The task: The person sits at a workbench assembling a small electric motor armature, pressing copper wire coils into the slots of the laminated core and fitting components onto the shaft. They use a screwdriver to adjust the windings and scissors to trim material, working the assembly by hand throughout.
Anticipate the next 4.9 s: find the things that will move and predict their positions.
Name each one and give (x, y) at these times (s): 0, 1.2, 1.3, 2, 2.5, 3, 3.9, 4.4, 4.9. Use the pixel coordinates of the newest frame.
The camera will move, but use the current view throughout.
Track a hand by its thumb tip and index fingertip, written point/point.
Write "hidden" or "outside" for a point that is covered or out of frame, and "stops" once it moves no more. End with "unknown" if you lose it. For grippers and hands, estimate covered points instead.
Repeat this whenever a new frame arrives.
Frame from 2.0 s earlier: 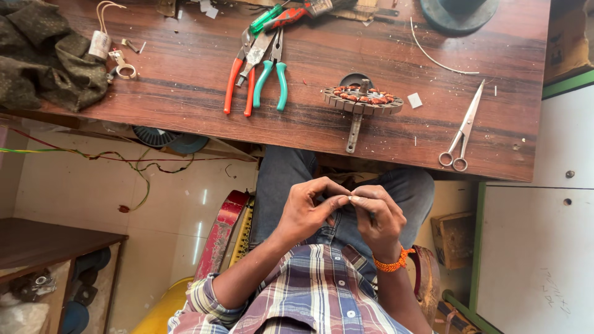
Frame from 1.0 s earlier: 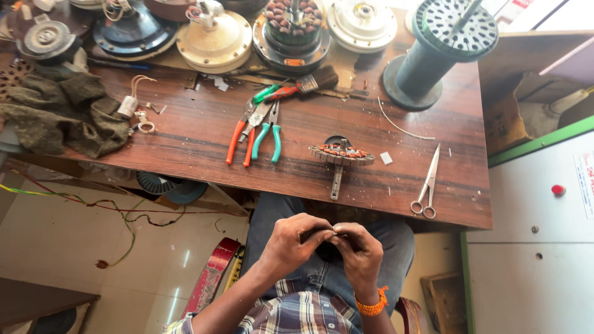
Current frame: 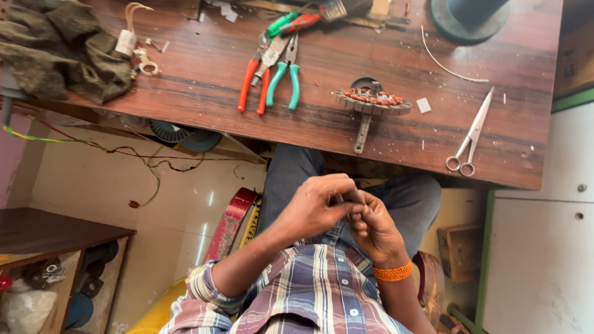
copper-wound motor armature with shaft: (371, 103) (381, 89) (380, 79) (379, 65) (382, 71) (380, 71) (386, 78) stops
small folded white insulation paper: (362, 206) (394, 110) (389, 103) (397, 104) (396, 89) (397, 86) (395, 90) stops
left hand: (360, 209)/(354, 202) (380, 102)/(392, 36) (379, 95)/(385, 25) (384, 80)/(393, 59) (385, 87)/(391, 68) (386, 88)/(394, 68) (385, 97)/(390, 84) (381, 104)/(388, 80) (380, 102)/(373, 94)
right hand: (365, 205)/(359, 205) (400, 109)/(405, 110) (394, 101)/(398, 100) (399, 100)/(405, 99) (402, 90)/(401, 85) (405, 89)/(406, 79) (403, 91)/(407, 86) (399, 100)/(400, 91) (399, 100)/(399, 91)

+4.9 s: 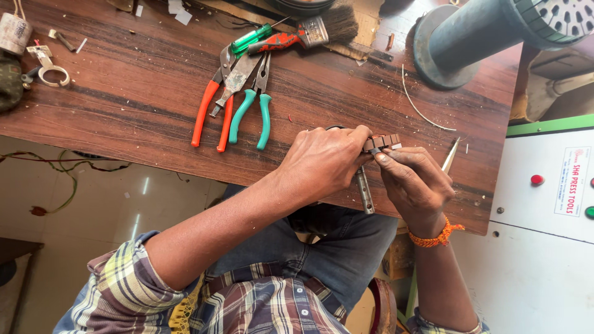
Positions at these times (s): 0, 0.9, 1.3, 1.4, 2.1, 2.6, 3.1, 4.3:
copper-wound motor armature with shaft: (373, 146) (369, 168) (364, 172) (364, 178) (355, 184) (356, 185) (357, 186) (365, 171)
small folded white insulation paper: (376, 153) (371, 175) (365, 180) (365, 187) hidden hidden hidden hidden
left hand: (358, 157)/(350, 146) (361, 182)/(369, 155) (365, 192)/(365, 156) (359, 196)/(363, 162) (352, 208)/(347, 184) (347, 206)/(358, 183) (350, 207)/(359, 185) (358, 187)/(370, 157)
right hand: (378, 158)/(382, 154) (370, 177)/(402, 149) (361, 184)/(380, 154) (360, 189)/(379, 159) (362, 197)/(370, 185) (361, 200)/(375, 180) (367, 193)/(373, 184) (381, 189)/(418, 161)

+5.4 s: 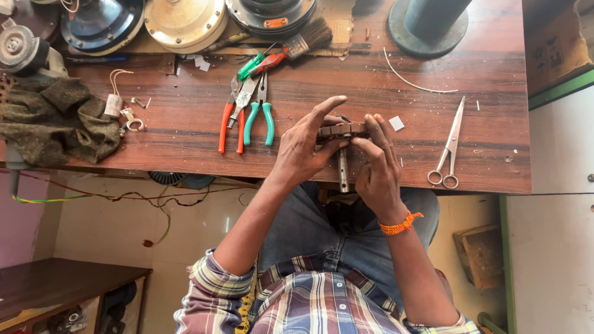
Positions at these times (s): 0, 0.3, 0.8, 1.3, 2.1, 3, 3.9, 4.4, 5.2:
copper-wound motor armature with shaft: (344, 131) (346, 136) (348, 151) (347, 155) (361, 129) (356, 120) (353, 134) (352, 144) (352, 149)
green-handled screwdriver: (251, 65) (251, 65) (251, 65) (251, 65) (251, 65) (300, 81) (402, 80) (391, 193) (360, 186)
paintbrush with red handle: (290, 51) (290, 51) (290, 51) (290, 51) (290, 51) (312, 81) (348, 58) stops
left hand: (347, 143)/(341, 97) (345, 149)/(347, 125) (343, 165)/(343, 144) (348, 164)/(349, 153) (361, 134)/(357, 119) (353, 131)/(353, 111) (355, 149)/(355, 118) (354, 156)/(355, 129) (348, 160)/(349, 139)
right hand: (371, 156)/(359, 138) (358, 147)/(362, 142) (360, 153)/(363, 130) (356, 162)/(360, 142) (341, 58)/(338, 55) (287, 63)/(302, 49) (401, 58)/(400, 40) (378, 187)/(381, 171) (362, 189)/(363, 163)

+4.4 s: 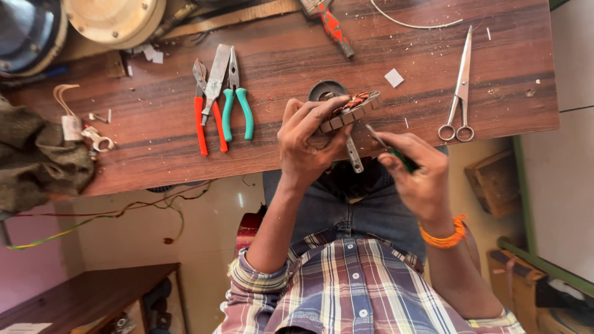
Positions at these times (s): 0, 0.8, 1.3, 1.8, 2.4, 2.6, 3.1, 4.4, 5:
copper-wound motor armature with shaft: (345, 113) (345, 118) (346, 119) (353, 123) (354, 104) (353, 92) (352, 95) (354, 96) (337, 79)
green-handled screwdriver: (397, 156) (362, 156) (359, 159) (362, 158) (394, 178) (399, 137) (448, 107) (462, 96) (471, 107)
left hand: (350, 126)/(345, 96) (344, 131)/(341, 108) (346, 134)/(345, 110) (349, 147)/(352, 118) (354, 127)/(353, 95) (355, 106)/(353, 79) (356, 112)/(351, 81) (344, 115)/(344, 85) (336, 95)/(325, 69)
right hand: (383, 153)/(382, 134) (365, 159)/(360, 130) (363, 157)/(353, 136) (366, 158)/(358, 139) (397, 170)/(393, 144) (387, 139)/(395, 107) (428, 103)/(433, 73) (439, 79)/(441, 69) (467, 127)/(497, 73)

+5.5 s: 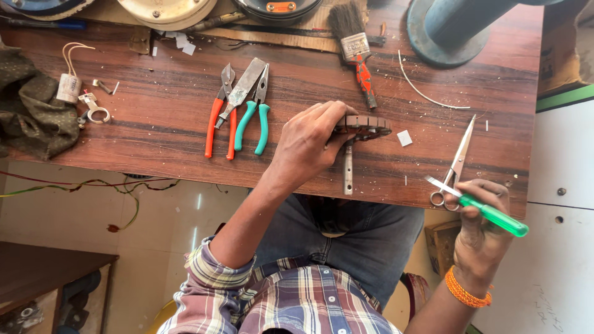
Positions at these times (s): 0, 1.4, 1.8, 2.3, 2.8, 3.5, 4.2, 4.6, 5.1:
copper-wound motor armature with shaft: (357, 127) (355, 136) (355, 134) (361, 123) (356, 126) (357, 122) (358, 129) (356, 130) (359, 112)
green-handled screwdriver: (488, 212) (431, 133) (418, 127) (416, 147) (440, 126) (411, 141) (391, 125) stops
left hand: (353, 134)/(349, 115) (350, 150)/(361, 115) (353, 149)/(361, 111) (360, 136)/(359, 111) (355, 137)/(355, 113) (357, 134)/(356, 110) (354, 142)/(350, 121) (354, 143)/(357, 121) (349, 121)/(331, 78)
right hand: (468, 209)/(469, 192) (400, 131)/(463, 106) (387, 126)/(445, 90) (390, 143)/(440, 128) (414, 125)/(479, 100) (389, 136)/(443, 125) (384, 140)/(386, 115) (369, 142)/(361, 115) (368, 113)/(368, 91)

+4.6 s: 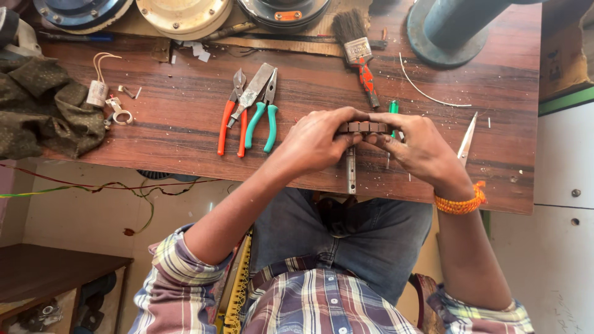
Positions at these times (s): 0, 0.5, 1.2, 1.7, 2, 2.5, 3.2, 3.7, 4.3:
copper-wound motor armature with shaft: (360, 128) (362, 112) (356, 126) (346, 127) (352, 127) stops
steel scissors: (464, 150) (464, 150) (464, 150) (464, 150) (464, 150) (462, 177) (354, 245) (355, 239) (391, 224)
small white insulation paper square: (204, 56) (204, 56) (199, 80) (219, 143) (219, 171) (298, 214) (356, 212) (354, 210) (348, 195)
left hand: (358, 140)/(361, 119) (352, 117)/(335, 78) (186, 86)/(195, 66) (224, 179)/(211, 146) (213, 177)/(213, 173) (293, 214)/(297, 207) (350, 211)/(353, 209) (349, 209)/(351, 207) (342, 201)/(340, 196)
right hand: (373, 139)/(364, 113) (371, 111)/(371, 90) (372, 138)/(368, 110) (365, 139)/(359, 115) (414, 154)/(429, 133) (457, 210)/(481, 189) (345, 300)/(335, 257) (352, 282)/(341, 251) (366, 265)/(367, 235)

